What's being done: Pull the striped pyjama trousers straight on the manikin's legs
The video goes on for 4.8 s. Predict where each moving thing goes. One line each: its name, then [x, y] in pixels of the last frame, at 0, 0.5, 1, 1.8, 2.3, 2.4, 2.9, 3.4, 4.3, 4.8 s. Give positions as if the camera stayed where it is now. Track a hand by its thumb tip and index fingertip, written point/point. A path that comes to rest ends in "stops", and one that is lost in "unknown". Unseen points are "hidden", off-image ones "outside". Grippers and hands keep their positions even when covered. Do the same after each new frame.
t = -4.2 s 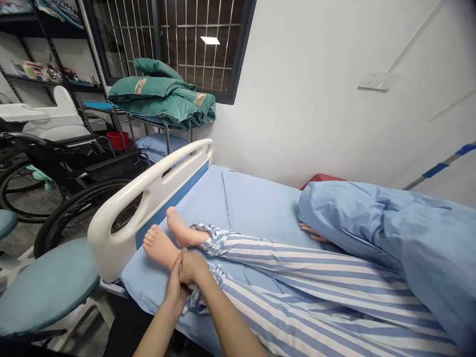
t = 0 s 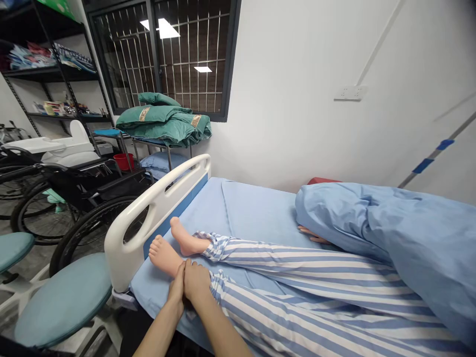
right hand: [190, 274]/[188, 265] [188, 282]/[188, 275] [189, 275]/[188, 265] [189, 254]/[194, 240] stops

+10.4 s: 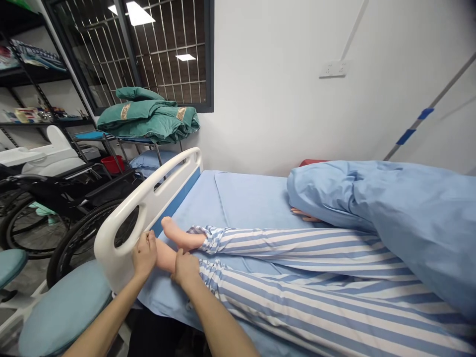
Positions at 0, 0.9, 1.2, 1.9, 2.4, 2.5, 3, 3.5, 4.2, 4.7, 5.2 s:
left hand: [153, 233]/[154, 234] [165, 235]/[160, 241] [156, 231]/[156, 237] [166, 239]/[160, 245] [163, 240]/[161, 242] [161, 240]/[162, 239] [157, 238]/[153, 240] [166, 238]/[160, 245] [161, 242]/[157, 234] [161, 237]/[159, 242] [161, 239]/[161, 240]

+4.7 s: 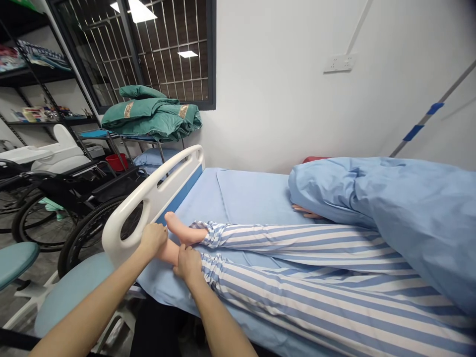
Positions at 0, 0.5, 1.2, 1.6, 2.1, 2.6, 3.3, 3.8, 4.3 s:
left hand: [164, 231]/[162, 236] [164, 232]/[164, 234] [161, 236]/[153, 233] [146, 231]/[160, 237] [157, 239]/[160, 235] [166, 232]/[169, 233] [155, 237]/[155, 235] stops
right hand: [176, 268]/[183, 251] [176, 269]/[183, 252] [176, 271]/[183, 254] [183, 234]/[187, 224] [182, 243]/[188, 231] stops

